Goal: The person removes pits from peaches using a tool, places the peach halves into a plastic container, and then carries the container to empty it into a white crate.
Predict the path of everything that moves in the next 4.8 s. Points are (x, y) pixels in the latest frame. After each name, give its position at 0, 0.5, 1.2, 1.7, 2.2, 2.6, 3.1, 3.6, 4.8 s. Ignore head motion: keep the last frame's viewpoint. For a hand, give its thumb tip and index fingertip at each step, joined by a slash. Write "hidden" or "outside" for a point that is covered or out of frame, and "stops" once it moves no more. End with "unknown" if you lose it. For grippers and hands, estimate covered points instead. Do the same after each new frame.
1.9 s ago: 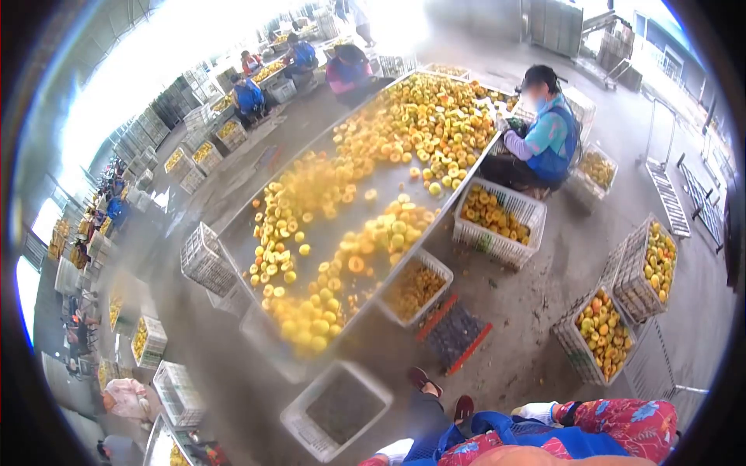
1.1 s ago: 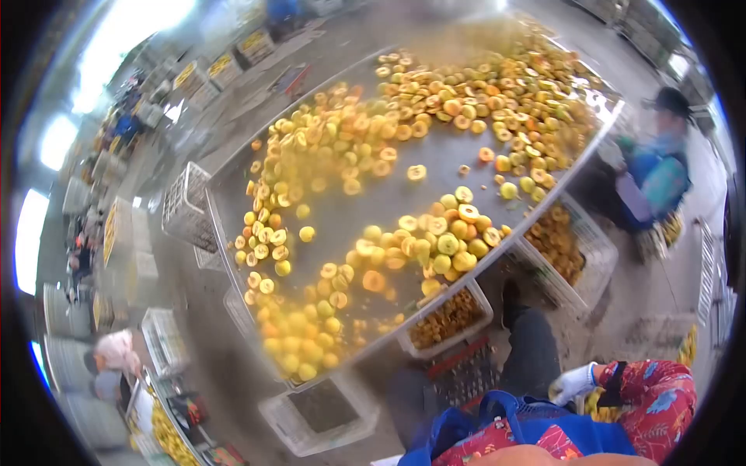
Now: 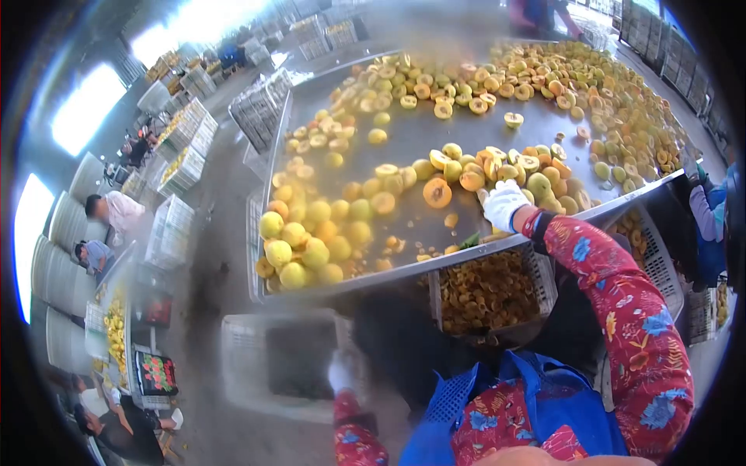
metal pitting tool: (494, 238) (494, 238) (545, 201) (572, 180) (543, 223) (495, 284) (491, 289) (495, 291) (500, 294)
white plastic container: (291, 362) (323, 334) stops
yellow peach half: hidden hidden hidden hidden (436, 186) (488, 258) (495, 271) (496, 272) (504, 277)
left hand: (350, 355)/(344, 357) (340, 282)/(329, 281) (418, 218)/(406, 207) (420, 168)/(401, 160) (438, 191)/(428, 173) (479, 247)/(480, 241) (480, 255)/(492, 258) (484, 255)/(494, 261) (496, 264)/(500, 269)
right hand: (489, 207)/(490, 201) (503, 184)/(497, 182) (501, 213)/(500, 209) (572, 180)/(575, 178) (569, 201)/(569, 186) (520, 275)/(516, 264) (509, 291)/(516, 285) (508, 292)/(514, 285) (509, 290)/(516, 304)

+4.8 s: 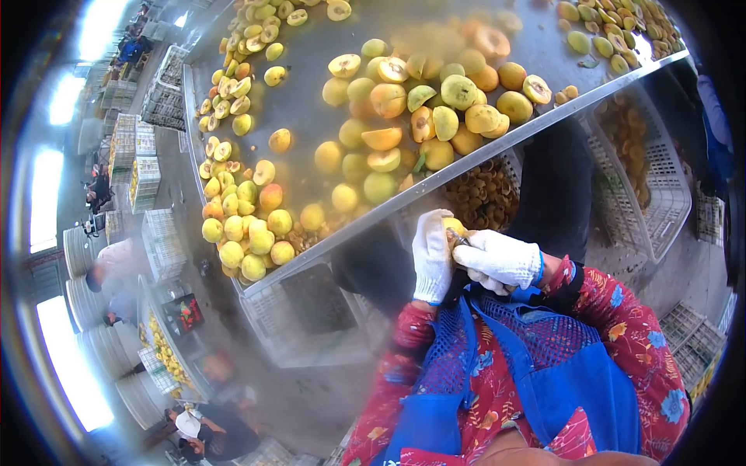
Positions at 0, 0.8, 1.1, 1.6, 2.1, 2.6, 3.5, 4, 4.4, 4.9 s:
metal pitting tool: (458, 239) (422, 280) (450, 235) (462, 222) (439, 248) (456, 237) (479, 222) (460, 220) (469, 256) (472, 281)
yellow peach half: (453, 231) (412, 262) hidden hidden hidden hidden hidden hidden hidden hidden
yellow peach half: (344, 198) (344, 198) (344, 198) (353, 208) (428, 241) (450, 234) hidden hidden hidden hidden
orange-yellow peach half: (280, 140) (280, 140) (280, 140) (280, 140) (280, 140) (280, 140) (280, 140) (342, 185) (428, 250) (466, 292)
left hand: (437, 220)/(449, 216) (390, 261)/(401, 250) (301, 289)/(274, 293) (328, 205)/(348, 187) (403, 227)/(422, 220) (445, 230)/(446, 225) (244, 182)/(228, 175) (291, 132)/(278, 127) (379, 235)/(421, 219) (448, 291)/(459, 263)
right hand: (457, 254)/(469, 269) (427, 269)/(429, 294) (455, 231)/(444, 241) (468, 236)/(470, 239) (443, 267)/(456, 257) (457, 269)/(467, 277) (481, 239)/(491, 239) (461, 235)/(468, 234) (475, 279)/(487, 262) (471, 300)/(483, 287)

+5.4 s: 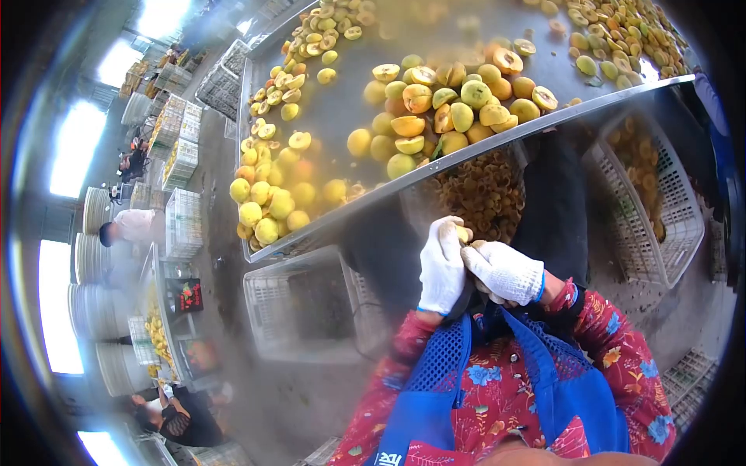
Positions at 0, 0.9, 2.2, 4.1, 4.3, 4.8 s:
metal pitting tool: (469, 246) (472, 231) (458, 230) (472, 189) (476, 197) (490, 187)
greenish-yellow peach half: (401, 167) (401, 167) (448, 229) (391, 230) hidden hidden
orange peach half: hidden hidden hidden (406, 146) (406, 146) (389, 138)
left hand: (449, 225)/(458, 223) (389, 165)/(364, 170) (426, 210)/(448, 207) (389, 216)/(388, 213) (312, 245)/(288, 253) (424, 135)/(407, 115)
right hand: (460, 254)/(471, 274) (470, 220)/(458, 227) (462, 243)/(477, 243) (475, 177)/(475, 205) (477, 186)/(467, 210) (488, 185)/(488, 204)

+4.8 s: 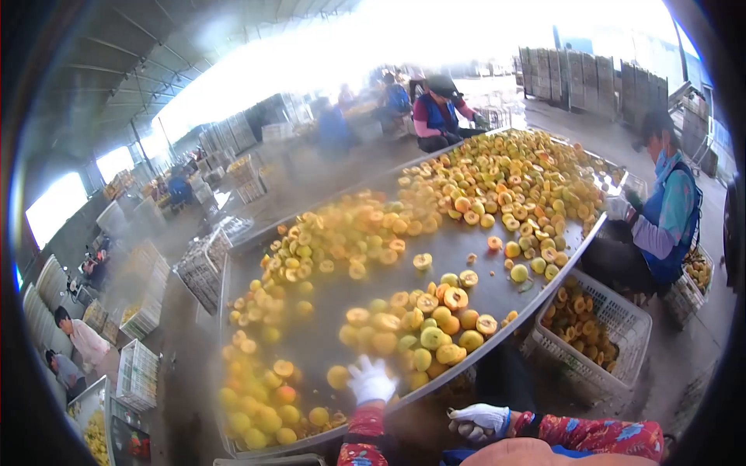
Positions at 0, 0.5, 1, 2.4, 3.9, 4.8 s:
metal pitting tool: (453, 415) (452, 417) (440, 409) (422, 419) (436, 417) (435, 401)
orange peach half: (372, 390) (358, 383) (360, 384) (411, 409) hidden hidden
yellow peach half: hidden hidden hidden (361, 402) (359, 397) (422, 421)
left hand: (396, 378)/(381, 362) (371, 384)/(344, 374) (365, 384)/(352, 375) (402, 407)/(407, 402) (354, 387)/(357, 387) (425, 415)/(427, 414)
right hand: (452, 413)/(453, 427) (453, 417)/(453, 432) (442, 417)/(439, 423) (421, 421)/(430, 439) (441, 418)/(430, 420) (432, 415)/(434, 417)

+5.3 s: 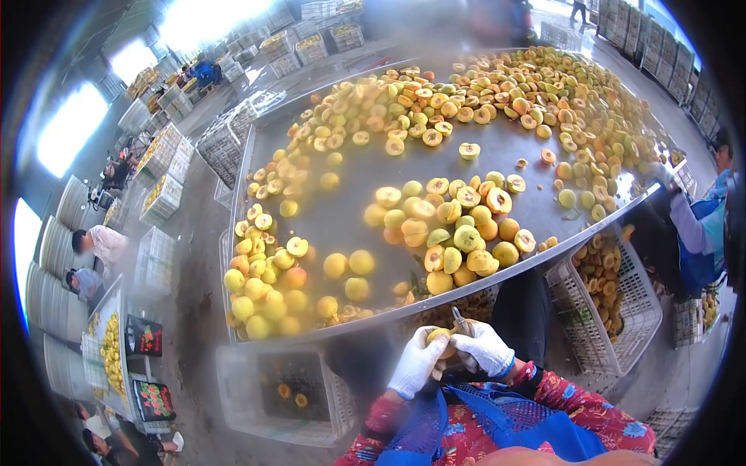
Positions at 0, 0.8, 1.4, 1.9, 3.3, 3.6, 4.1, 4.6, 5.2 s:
metal pitting tool: (459, 319) hidden hidden (450, 351) (473, 352) (472, 352) (455, 231) (462, 297) (442, 301)
yellow peach half: (357, 290) (360, 283) (361, 280) (367, 292) (372, 291) (370, 291) (370, 289) (406, 285) (431, 298)
left hand: (445, 334)/(444, 335) (375, 287)/(361, 279) (376, 287)/(363, 280) (377, 292)/(365, 287) (384, 296)/(368, 289) (383, 294)/(369, 287) (379, 291)/(366, 287) (396, 274)/(405, 270) (406, 282)/(430, 285)
right hand: (454, 339)/(452, 338) (439, 370)/(450, 379) (448, 368)/(455, 369) (453, 367)/(461, 361) (478, 368)/(480, 356) (478, 370)/(482, 360) (451, 242)/(459, 239) (462, 309)/(468, 302) (445, 317)/(456, 309)

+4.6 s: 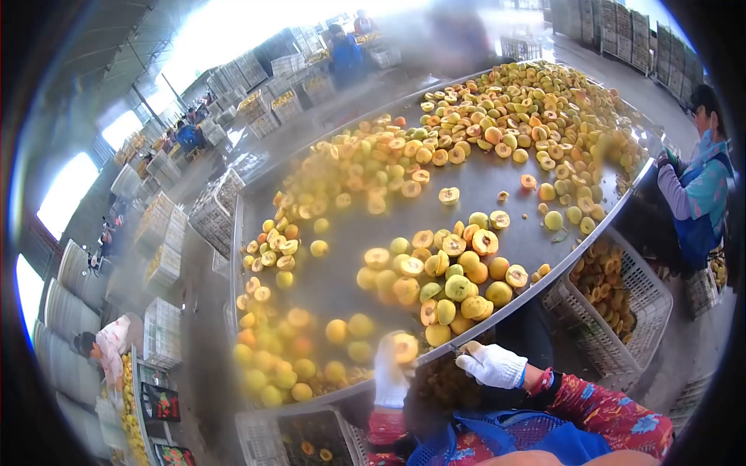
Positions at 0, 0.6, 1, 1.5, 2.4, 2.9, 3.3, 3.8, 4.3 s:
metal pitting tool: (458, 348) (438, 357) (438, 365) (450, 374) (442, 379) (427, 365) (429, 370) (447, 380) (449, 381)
yellow peach half: (402, 347) (428, 358) (432, 363) (443, 364) hidden hidden hidden hidden hidden
yellow peach half: (360, 351) (360, 351) (360, 351) (360, 351) (391, 359) (410, 364) (422, 367) (440, 369) hidden
left hand: (392, 338)/(400, 331) (401, 345)/(425, 342) (420, 354)/(431, 350) (430, 354)/(443, 350) (365, 341)/(345, 346) (383, 355)/(404, 345) (409, 359)/(419, 356) (426, 359)/(441, 355) (326, 409)/(308, 407)
right hand: (459, 361)/(465, 351) (443, 371)/(453, 361) (443, 379)/(454, 373) (454, 366)/(457, 382) (446, 385)/(455, 388) (434, 380)/(440, 371) (432, 384)/(440, 375) (450, 372)/(452, 387) (452, 385)/(449, 389)

